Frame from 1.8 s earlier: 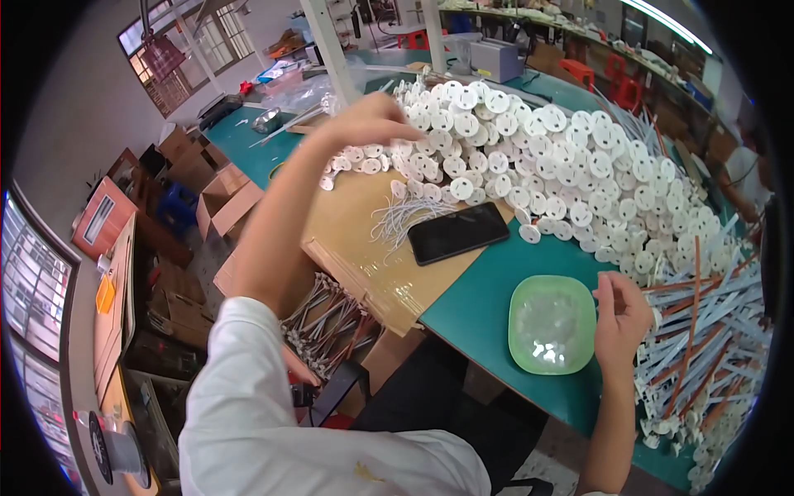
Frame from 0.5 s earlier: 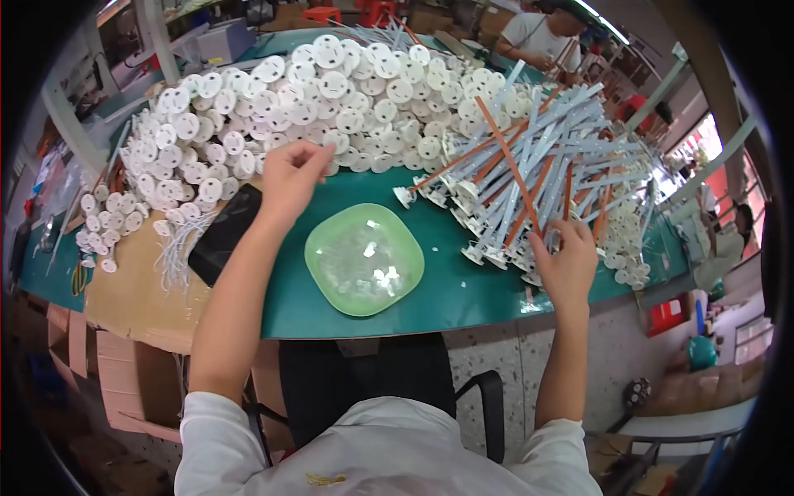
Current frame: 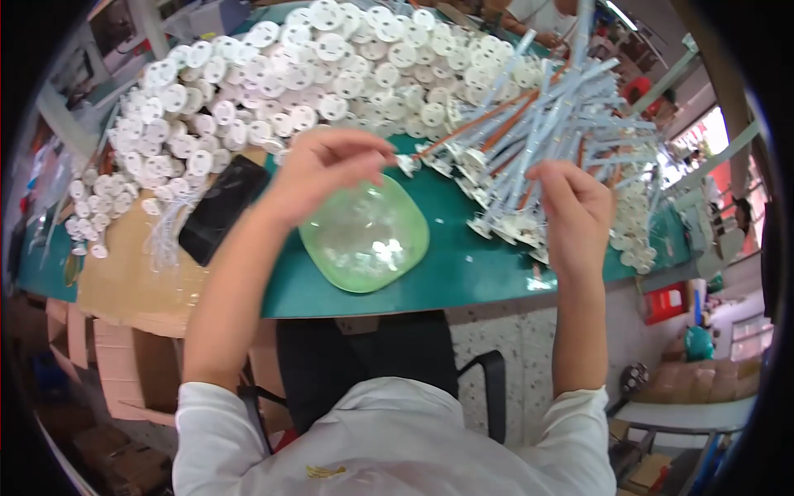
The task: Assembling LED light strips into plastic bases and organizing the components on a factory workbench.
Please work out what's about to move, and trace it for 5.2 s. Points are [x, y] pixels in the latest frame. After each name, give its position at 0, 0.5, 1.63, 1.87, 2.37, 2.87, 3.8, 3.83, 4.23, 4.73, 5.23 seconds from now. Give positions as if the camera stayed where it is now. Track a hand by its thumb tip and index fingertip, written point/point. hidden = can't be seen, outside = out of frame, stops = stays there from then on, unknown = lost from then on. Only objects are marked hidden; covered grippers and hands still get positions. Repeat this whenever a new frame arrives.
LED strip with orange back and round white base: [576, 81] [382, 69] [343, 86] [365, 91] [372, 90] [333, 91] [256, 118] [256, 117] [249, 154] [246, 382] [261, 419]
left hand: [371, 161]/[383, 150] [379, 164]/[398, 146] [355, 136]/[358, 112] [368, 139]/[362, 121] [376, 145]/[368, 125] [363, 153]/[366, 116] [357, 158]/[350, 115] [356, 158]/[348, 115] [348, 169]/[337, 126] [327, 442]/[304, 359] [319, 450]/[298, 398]
right hand: [544, 165]/[528, 172] [402, 135]/[401, 124] [380, 226]/[377, 204] [389, 267]/[382, 247] [380, 265]/[378, 252] [395, 183]/[393, 181] [389, 171]/[380, 157] [391, 171]/[382, 156] [391, 191]/[393, 184] [350, 425]/[339, 415] [357, 424]/[352, 424]

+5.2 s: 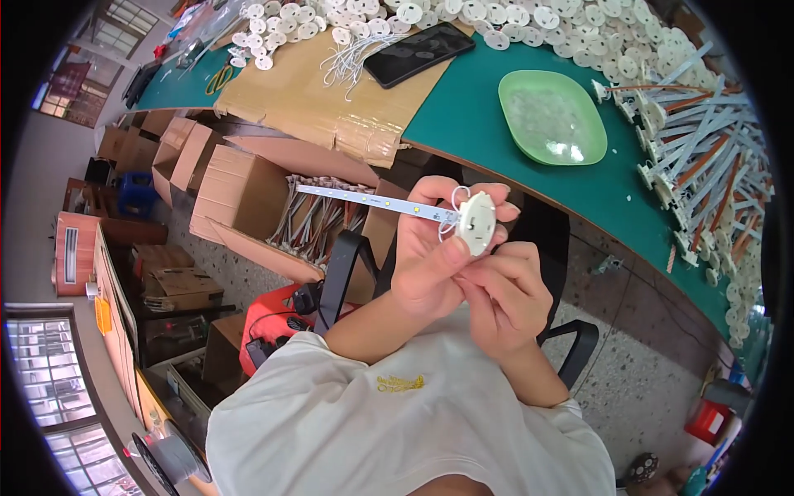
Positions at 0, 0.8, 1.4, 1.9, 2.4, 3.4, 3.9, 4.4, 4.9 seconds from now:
LED strip with orange back and round white base: [390, 203] [415, 225] [399, 242] [390, 241] [300, 176] hidden hidden hidden hidden
LED strip with orange back and round white base: hidden hidden hidden hidden hidden [696, 100] [710, 104] [617, 97] [476, 151]
left hand: [443, 253]/[449, 192] [483, 295]/[500, 208] [471, 292]/[485, 231] [480, 300]/[489, 239] [438, 210]/[434, 176] [307, 14]/[294, 10] [425, 205]/[423, 209] [543, 243]/[545, 181] [467, 221]/[496, 259]
right hand: [469, 281]/[471, 270] [513, 275]/[522, 271] [495, 287]/[504, 283] [502, 284]/[504, 283] [465, 235]/[468, 223] [686, 233]/[690, 241] [670, 99]/[685, 123] [569, 167]/[567, 176] [481, 288]/[483, 275]

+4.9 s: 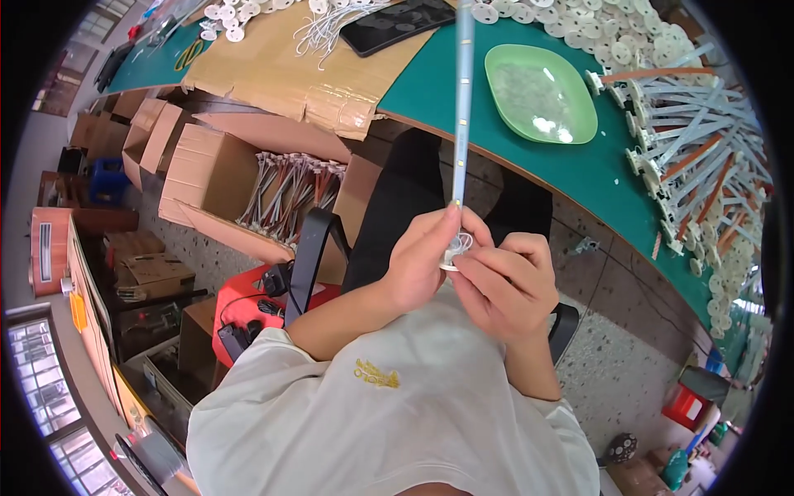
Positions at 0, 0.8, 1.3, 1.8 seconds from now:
LED strip with orange back and round white base: [463, 124] [453, 84] [445, 73] [470, 35]
left hand: [448, 201]/[479, 242] [475, 231]/[484, 163] [463, 208]/[444, 102] [451, 107]/[452, 62]
right hand: [462, 273]/[466, 259] [475, 244]/[480, 237] [507, 145]/[512, 109] [462, 71]/[458, 70]

